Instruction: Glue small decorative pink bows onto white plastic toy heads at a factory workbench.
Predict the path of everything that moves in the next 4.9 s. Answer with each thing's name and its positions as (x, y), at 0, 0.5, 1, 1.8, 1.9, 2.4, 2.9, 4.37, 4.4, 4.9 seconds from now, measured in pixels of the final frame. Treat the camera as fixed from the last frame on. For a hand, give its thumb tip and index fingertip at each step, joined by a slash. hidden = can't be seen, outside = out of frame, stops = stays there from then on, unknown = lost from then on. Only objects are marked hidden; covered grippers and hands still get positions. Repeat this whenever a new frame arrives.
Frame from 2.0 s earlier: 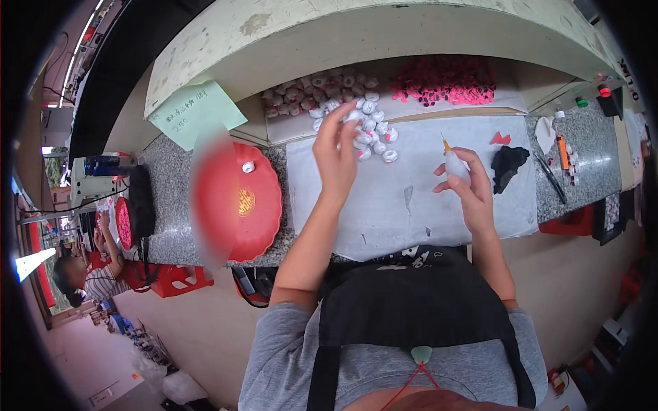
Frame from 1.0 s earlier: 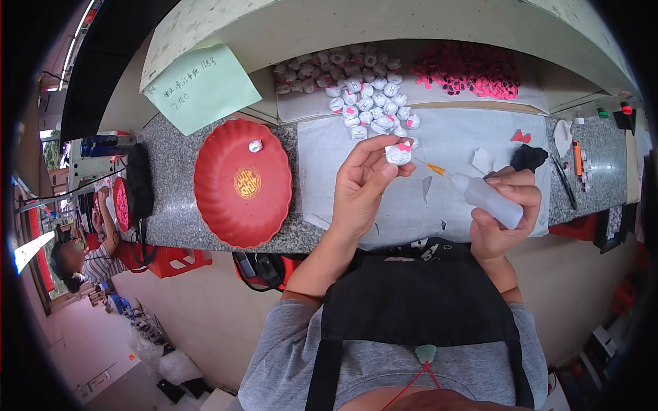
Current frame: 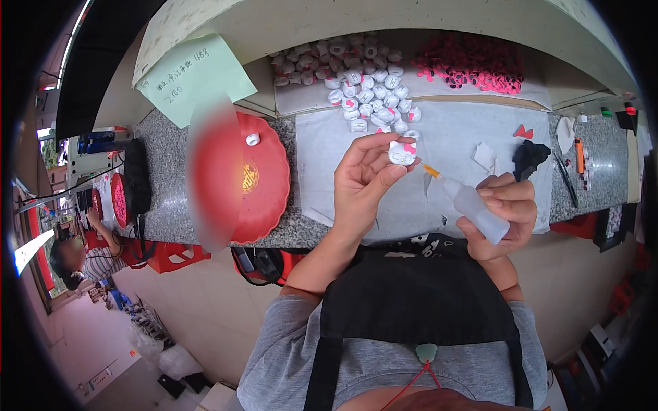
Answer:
translucent glue bottle with orange nozzle: (477, 211) (473, 212) (475, 209) (427, 68) (432, 66) (463, 148) (456, 160) (448, 178) stops
white plastic toy head: (402, 153) (407, 157) (409, 158) (348, 140) (344, 141) (385, 145) (406, 160) (415, 178) (415, 178) (409, 174)
small pink and black bow: hidden hidden hidden hidden hidden (419, 147) (409, 164) (422, 177) (422, 177) (415, 173)
left hand: (403, 168)/(393, 134) (408, 173)/(399, 139) (413, 174)/(406, 144) (352, 151)/(339, 126) (350, 151)/(336, 127) (389, 156)/(377, 127) (405, 170)/(399, 142) (407, 188)/(408, 164) (408, 188)/(407, 164) (405, 182)/(404, 161)
right hand: (446, 221)/(489, 201) (443, 222)/(487, 204) (444, 220)/(484, 201) (426, 74)/(429, 62) (428, 73)/(431, 61) (432, 148)/(435, 141) (423, 168)/(426, 161) (422, 187)/(415, 161) stops

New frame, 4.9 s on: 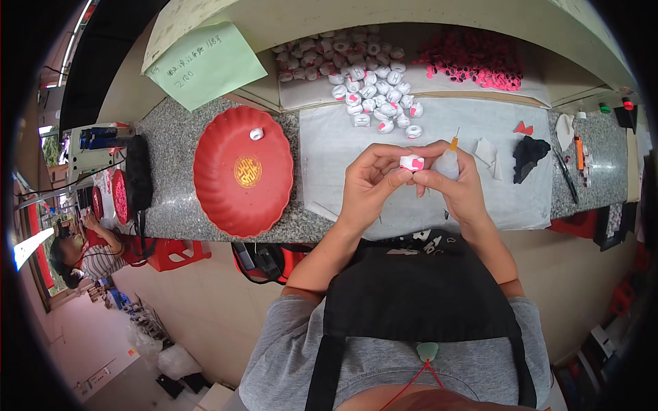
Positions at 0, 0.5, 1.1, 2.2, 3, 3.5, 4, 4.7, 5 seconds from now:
translucent glue bottle with orange nozzle: (446, 166) (492, 166) (464, 165) (480, 159) (475, 215) (473, 213) (471, 215) (473, 209) (476, 146)
white plastic toy head: (411, 163) (403, 152) (405, 163) (271, 203) stops
white plastic toy head: (413, 132) (413, 132) (413, 132) (415, 137) (402, 156) (405, 158) (409, 160) (409, 159) (349, 136)
crumpled white tissue: (487, 155) (473, 154) (430, 183) (455, 156) stops
left hand: (407, 174)/(406, 153) (400, 161)/(398, 141) (406, 170)/(404, 148) (415, 148)/(409, 133) (402, 171)/(391, 138) (406, 172)/(397, 141) (409, 176)/(401, 145) (411, 175)/(407, 145) (356, 150)/(342, 125)
right hand: (419, 176)/(413, 154) (483, 163)/(485, 154) (435, 169)/(437, 163) (476, 170)/(477, 144) (445, 229)/(488, 208) (443, 226)/(484, 207) (441, 227)/(484, 209) (445, 218)/(484, 199) (463, 152)/(479, 133)

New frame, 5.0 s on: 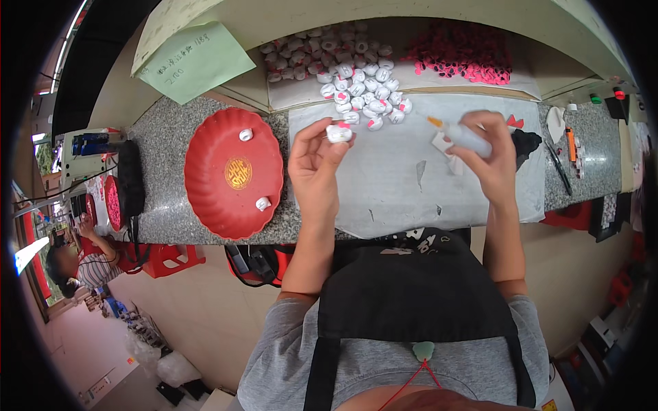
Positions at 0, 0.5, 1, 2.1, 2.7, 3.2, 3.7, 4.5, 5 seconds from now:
translucent glue bottle with orange nozzle: (468, 140) (436, 90) (464, 134) (433, 166) (438, 176) (441, 169) (441, 174) (463, 151) (491, 153)
white plastic toy head: (339, 133) (316, 141) (361, 139) (398, 166) (403, 179) (404, 167) (371, 215) (203, 187) (203, 187)
small pink and black bow: hidden hidden (439, 116) (404, 168) (410, 178) (410, 169) (414, 178) hidden hidden
left hand: (347, 147)/(332, 122) (322, 150)/(309, 130) (367, 151)/(353, 125) (393, 179)/(393, 152) (398, 188)/(398, 167) (397, 180)/(396, 156) (406, 195)/(405, 172) (377, 134)/(379, 117) (404, 114)/(411, 103)
right hand: (454, 146)/(470, 126) (434, 94)/(434, 81) (440, 126)/(441, 116) (404, 181)/(402, 151) (409, 186)/(405, 163) (410, 177)/(402, 155) (414, 185)/(412, 165) (454, 163)/(460, 139) (489, 164)/(483, 136)

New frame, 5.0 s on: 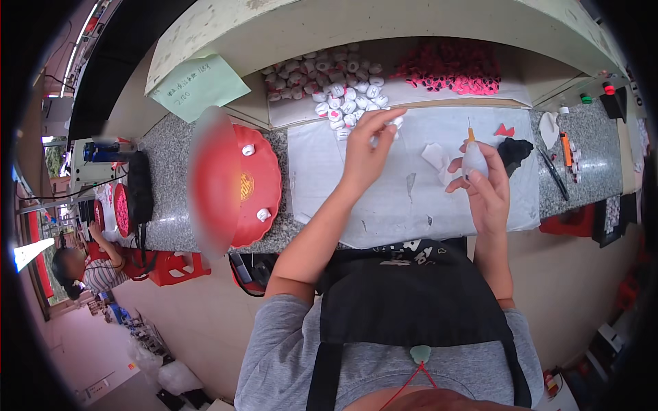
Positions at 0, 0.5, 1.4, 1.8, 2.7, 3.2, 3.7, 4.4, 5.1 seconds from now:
translucent glue bottle with orange nozzle: (474, 161) (469, 179) (438, 217) (435, 218) (430, 219) (447, 120) (423, 85) (456, 168) (440, 173)
white plastic toy head: (396, 122) (365, 163) (367, 170) (371, 170) (371, 173) (329, 155) (348, 159) (380, 167) (389, 175)
small pink and black bow: hidden hidden hidden hidden hidden hidden hidden (415, 173) (395, 180)
left hand: (392, 129)/(398, 118) (368, 175)/(361, 152) (371, 185)/(360, 155) (376, 186)/(365, 155) (381, 187)/(374, 161) (337, 168)/(324, 143) unknown
right hand: (472, 172)/(467, 145) (458, 188)/(480, 165) (411, 227)/(446, 208) (410, 232)/(443, 211) (409, 229)/(437, 209) (435, 130)/(441, 113) (423, 91)/(427, 82) (424, 176)/(428, 164) (408, 180)/(413, 173)

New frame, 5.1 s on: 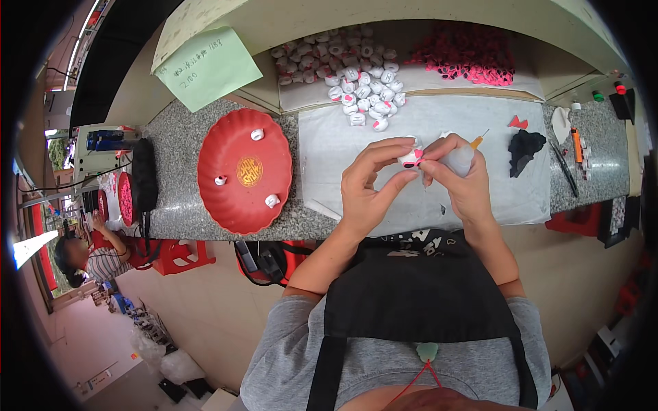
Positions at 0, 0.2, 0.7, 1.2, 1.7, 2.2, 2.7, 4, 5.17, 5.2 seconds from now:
translucent glue bottle with orange nozzle: (459, 159) (455, 166) (448, 172) (447, 171) (451, 173) (476, 139) (490, 152) (462, 200) (466, 152) (468, 142)
white plastic toy head: (410, 157) (405, 159) (412, 172) (410, 169) (393, 182) (240, 144) stops
white plastic toy head: (410, 141) (410, 141) (410, 141) (410, 141) (410, 141) (410, 141) (394, 144) (392, 152) (357, 138) (350, 135)
small pink and black bow: (412, 164) (412, 164) (420, 175) (420, 171) (420, 177) hidden hidden hidden hidden hidden
left hand: (410, 172)/(406, 147) (406, 173)/(402, 144) (408, 183)/(409, 162) (407, 182)/(408, 159) (409, 184)/(407, 163) (371, 152)/(373, 135) (401, 155)/(395, 135) (393, 167)/(382, 135) (366, 156)/(354, 124) (355, 153)/(343, 122)
right hand: (426, 165)/(430, 158) (423, 172)/(429, 154) (416, 184)/(416, 161) (417, 183)/(416, 160) (420, 184)/(412, 160) (469, 152)/(468, 120) (487, 162)/(491, 130) (436, 211)/(471, 194) (453, 165)/(472, 143) (453, 151)/(467, 130)

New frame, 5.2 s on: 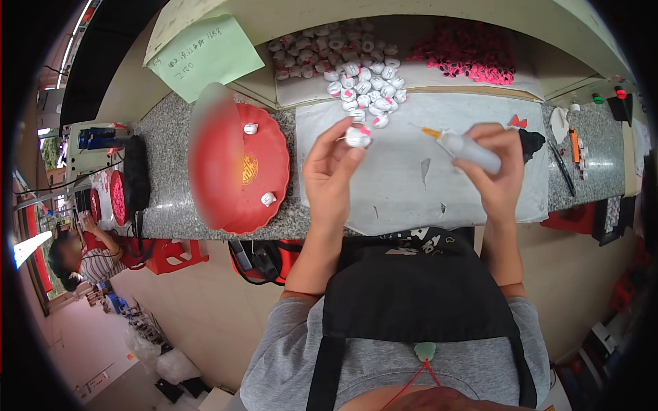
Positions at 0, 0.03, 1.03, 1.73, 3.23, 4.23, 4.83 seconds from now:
translucent glue bottle with orange nozzle: (470, 152) (472, 142) (448, 118) (455, 157) (446, 168) (468, 146) (478, 154)
white plastic toy head: (359, 136) (352, 133) (380, 141) (400, 151) (411, 166) (346, 156) (239, 201)
small pink and black bow: hidden hidden (415, 119) (409, 165) (416, 168) (351, 161) hidden
left hand: (368, 154)/(356, 121) (357, 151)/(344, 120) (382, 155)/(372, 122) (399, 164)/(397, 139) (403, 180)/(403, 154) (341, 161)/(337, 144) (382, 132)/(380, 118)
right hand: (456, 165)/(477, 143) (457, 151)/(471, 130) (423, 119)/(423, 118) (423, 168)/(427, 163) (416, 177)/(412, 154) (446, 153)/(441, 136) (461, 157)/(458, 134)

